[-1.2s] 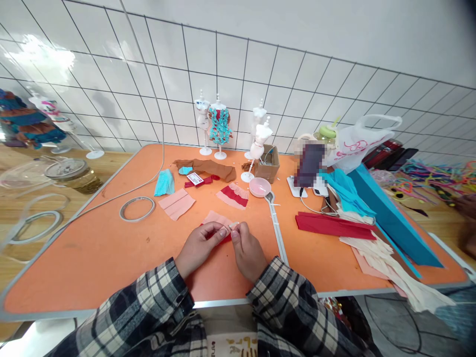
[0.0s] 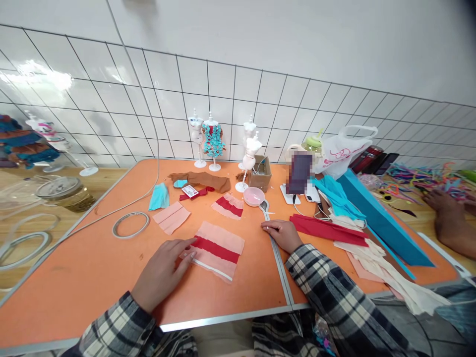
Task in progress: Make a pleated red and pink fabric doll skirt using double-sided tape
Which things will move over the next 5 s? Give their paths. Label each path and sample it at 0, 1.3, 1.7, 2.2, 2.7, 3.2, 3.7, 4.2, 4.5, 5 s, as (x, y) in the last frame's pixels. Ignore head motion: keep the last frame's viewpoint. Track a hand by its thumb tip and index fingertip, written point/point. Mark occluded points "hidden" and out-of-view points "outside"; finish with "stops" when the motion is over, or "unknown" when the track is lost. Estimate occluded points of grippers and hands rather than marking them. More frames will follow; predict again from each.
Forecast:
large pink fabric piece with red stripe: (216, 250) (210, 248) (210, 248) (210, 248) (210, 248) (210, 248) (205, 255) (231, 216) (227, 217) (219, 237)
long white tape backing strip: (212, 269) (212, 269) (212, 269) (212, 269) (212, 269) (212, 269) (205, 266) (225, 207) (220, 207) (223, 221)
short white tape piece: hidden (233, 249) (230, 259) (239, 266) (269, 215) (272, 218) stops
left hand: (195, 253)/(196, 241) (236, 257)/(235, 271) (232, 266)/(232, 276) (231, 271)/(234, 276) (194, 254)/(196, 250) (184, 248)/(185, 249) (176, 250)/(177, 253) (220, 229)/(222, 216) (210, 219)/(209, 228) (221, 233)/(218, 242)
right hand: (264, 226)/(261, 226) (235, 254)/(229, 253) (244, 262)/(234, 238) (240, 267)/(242, 265) (269, 219)/(272, 221) (269, 206)/(277, 203) (198, 242)/(200, 238) (242, 202)/(243, 205) (241, 206)/(241, 206) (217, 231)/(211, 230)

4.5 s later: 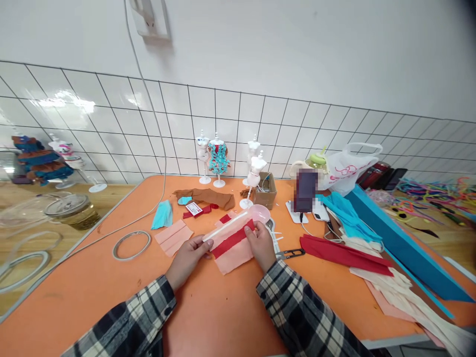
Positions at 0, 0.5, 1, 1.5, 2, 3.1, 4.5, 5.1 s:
large pink fabric piece with red stripe: (233, 242) (225, 266) (226, 278) (227, 281) (226, 286) (226, 290) (228, 280) (229, 281)
long white tape backing strip: (225, 227) (227, 244) hidden hidden hidden hidden hidden hidden
left hand: (215, 241)/(214, 250) (226, 257)/(222, 267) (224, 255)/(223, 263) (222, 257)/(223, 265) (220, 258)/(221, 269) (219, 257)/(218, 272) (220, 257)/(219, 272) (219, 259)/(221, 276)
right hand: (246, 226)/(247, 226) (222, 255)/(216, 253) (223, 252)/(218, 250) (221, 255)/(219, 253) (220, 255)/(220, 255) stops

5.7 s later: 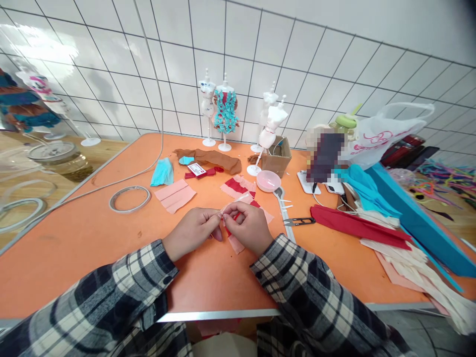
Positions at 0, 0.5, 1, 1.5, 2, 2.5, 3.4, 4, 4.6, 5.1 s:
large pink fabric piece with red stripe: (236, 233) (239, 233) (240, 234) (239, 236) (236, 237) (236, 236) (237, 238) (237, 236) (237, 239) (243, 243)
left hand: (224, 216)/(222, 235) (226, 219)/(224, 236) (226, 215)/(226, 225) (223, 217)/(225, 226) (220, 217)/(224, 220) (225, 216)/(222, 224) (226, 215)/(224, 222) (224, 215)/(223, 220) (222, 218)/(221, 224) (222, 223)/(221, 227)

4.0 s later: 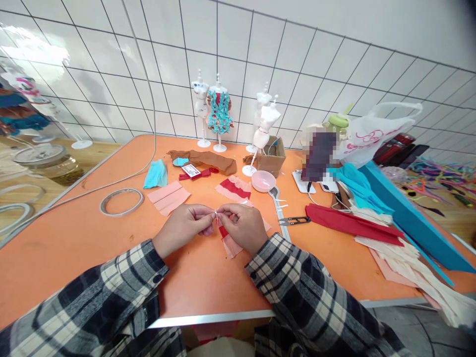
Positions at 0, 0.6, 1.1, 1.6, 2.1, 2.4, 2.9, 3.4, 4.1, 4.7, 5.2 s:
large pink fabric piece with red stripe: (231, 237) (232, 240) (237, 244) (214, 239) (177, 260) (165, 260) (143, 253) (158, 245) (167, 257) (171, 261) (175, 258)
long white tape backing strip: hidden hidden hidden (218, 214) (218, 222) (188, 235) (181, 233) (171, 221) (175, 229) (170, 235) (232, 241)
left hand: (218, 216)/(218, 221) (216, 219)/(215, 225) (216, 224)/(215, 228) (189, 234)/(184, 247) (140, 251)/(126, 264) (128, 244)/(125, 253) (113, 244)/(114, 236) (130, 241)/(126, 239) (143, 255)/(152, 243) (158, 260)/(159, 236) (158, 259)/(165, 239)
right hand: (220, 215)/(217, 214) (219, 217)/(218, 217) (220, 219)/(221, 220) (229, 217)/(228, 217) (242, 217)/(240, 217) (233, 218)/(226, 203) (195, 234)/(194, 234) (187, 235)/(186, 213) (190, 237)/(178, 227) (179, 239)/(182, 241) (235, 227)/(232, 230)

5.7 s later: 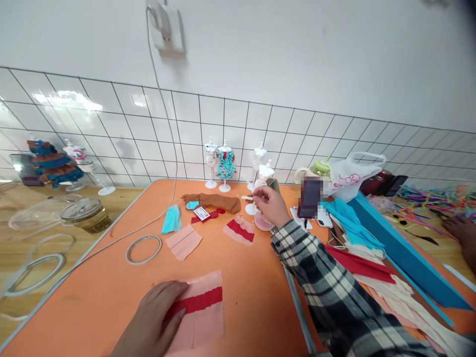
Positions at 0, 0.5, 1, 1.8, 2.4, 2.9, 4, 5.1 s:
large pink fabric piece with red stripe: (196, 307) (196, 304) (221, 300) (220, 303) (222, 300) (222, 299) (226, 296) (220, 297)
long white tape backing strip: (248, 198) (271, 189) hidden hidden hidden hidden hidden hidden
left hand: (181, 311)/(186, 289) (183, 314)/(190, 296) (210, 307)/(214, 296) (225, 275)/(226, 269) (221, 273)/(222, 275) (222, 272)/(222, 275) (217, 275)/(224, 281) (213, 273)/(214, 275)
right hand: (255, 199)/(253, 197) (273, 190)/(270, 188) (237, 261)/(234, 258) (239, 275)/(240, 274) (242, 274)/(241, 274) (246, 276)/(242, 277) (245, 275)/(235, 262) (231, 272)/(232, 275)

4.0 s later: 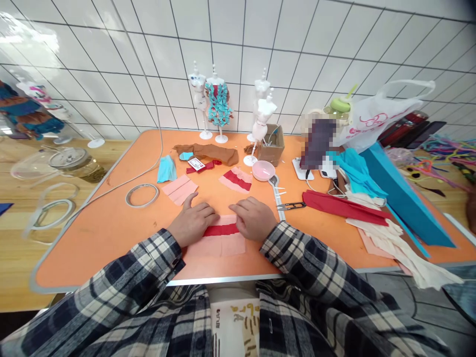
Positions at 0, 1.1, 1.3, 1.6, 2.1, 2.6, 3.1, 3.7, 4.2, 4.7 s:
left hand: (210, 217)/(218, 222) (207, 216)/(208, 218) (206, 217)/(208, 219) (205, 216)/(208, 218) (201, 217)/(207, 220) (199, 219)/(208, 217) (196, 218)/(199, 215) (191, 218)/(201, 221) (213, 243)/(215, 216) (205, 249)/(212, 221)
right hand: (237, 217)/(228, 208) (225, 216)/(226, 218) (226, 216)/(227, 218) (225, 219)/(224, 219) (224, 219)/(221, 218) (222, 219)/(222, 220) (223, 220)/(221, 220) (223, 220)/(221, 220) (223, 220)/(222, 220) (233, 225)/(227, 222)

